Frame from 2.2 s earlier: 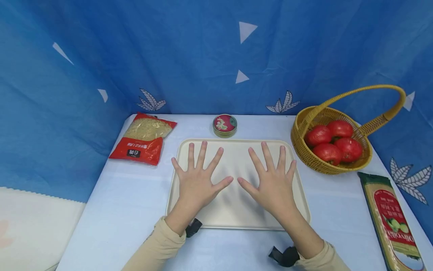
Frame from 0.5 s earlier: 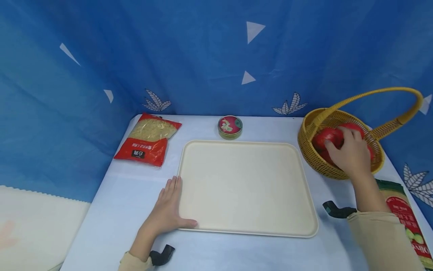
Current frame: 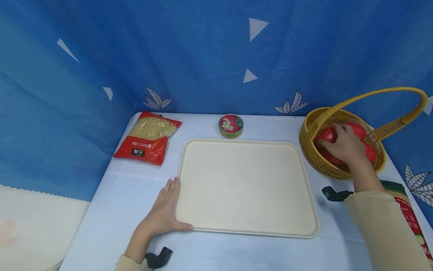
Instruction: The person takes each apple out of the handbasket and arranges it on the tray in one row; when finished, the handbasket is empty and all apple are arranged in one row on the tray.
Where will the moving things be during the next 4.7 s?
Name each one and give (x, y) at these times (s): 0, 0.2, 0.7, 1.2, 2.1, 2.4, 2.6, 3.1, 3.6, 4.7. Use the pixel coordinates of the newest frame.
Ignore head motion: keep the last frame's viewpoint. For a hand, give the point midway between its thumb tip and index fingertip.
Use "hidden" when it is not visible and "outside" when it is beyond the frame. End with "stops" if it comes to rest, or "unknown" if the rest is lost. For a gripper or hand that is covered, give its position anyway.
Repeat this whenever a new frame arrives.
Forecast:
red apple: (327, 136) (325, 136) (325, 133) (346, 133) (265, 154) (236, 154) (222, 152) (197, 151) (191, 153) (193, 157)
right hand: (329, 132) (326, 135) (328, 133) (350, 130) (262, 151) (232, 153) (218, 152) (194, 151) (188, 153) (218, 152)

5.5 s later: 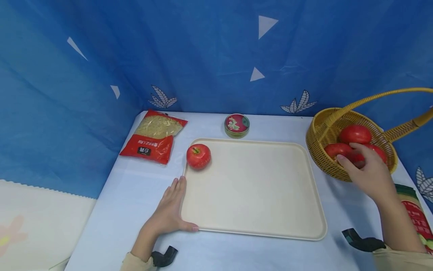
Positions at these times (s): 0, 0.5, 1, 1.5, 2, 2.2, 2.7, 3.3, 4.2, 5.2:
red apple: (339, 154) (339, 153) (337, 151) (336, 149) (339, 147) (340, 147) (350, 147) (323, 153) (250, 155) (227, 157)
right hand: (347, 151) (353, 147) (343, 142) (339, 146) unknown

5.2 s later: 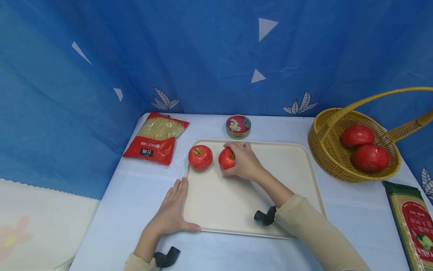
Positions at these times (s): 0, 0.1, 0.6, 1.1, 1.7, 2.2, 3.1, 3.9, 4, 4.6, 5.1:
red apple: (371, 158) (371, 158) (371, 158) (371, 158) (371, 158) (371, 158) (371, 158) (360, 157) (359, 157) (349, 155) (352, 153)
right hand: (222, 160) (221, 160) (219, 160) (224, 159) (225, 158) (249, 160) (386, 152) (382, 154) (378, 154) (356, 156) (361, 153)

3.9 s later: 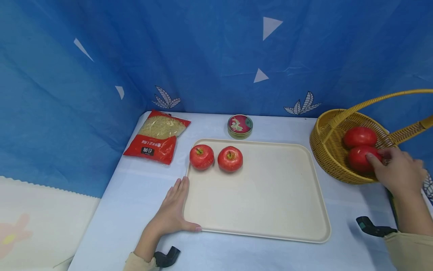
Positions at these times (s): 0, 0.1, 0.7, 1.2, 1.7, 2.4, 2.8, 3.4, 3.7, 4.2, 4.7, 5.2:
red apple: (365, 160) (363, 159) (354, 157) (357, 155) (363, 154) (371, 153) (352, 155) (296, 153) (277, 155) (265, 157) (261, 158) (260, 158)
right hand: (385, 156) (381, 156) (358, 158) (364, 154) (369, 153) (373, 149) (349, 149) (294, 152) (274, 154) (263, 157) (260, 158) (259, 158)

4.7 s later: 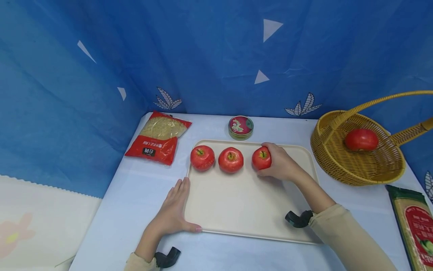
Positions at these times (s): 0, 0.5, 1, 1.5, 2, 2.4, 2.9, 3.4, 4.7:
red apple: (362, 140) (362, 140) (362, 140) (362, 140) (362, 140) (363, 140) (361, 139) (354, 141) (348, 146)
right hand: (260, 159) (259, 159) (260, 161) (275, 158) (345, 148) (371, 138) (371, 137) (363, 138) (352, 143)

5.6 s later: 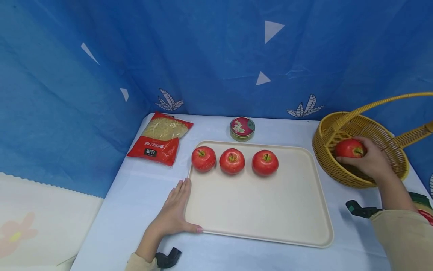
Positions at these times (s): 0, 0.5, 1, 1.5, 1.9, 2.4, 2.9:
red apple: (350, 150) (359, 148) (357, 159) (316, 167) (301, 168) (297, 166) (297, 164)
right hand: (351, 146) (359, 144) (353, 155) (312, 165) (297, 167) (293, 164) (294, 161)

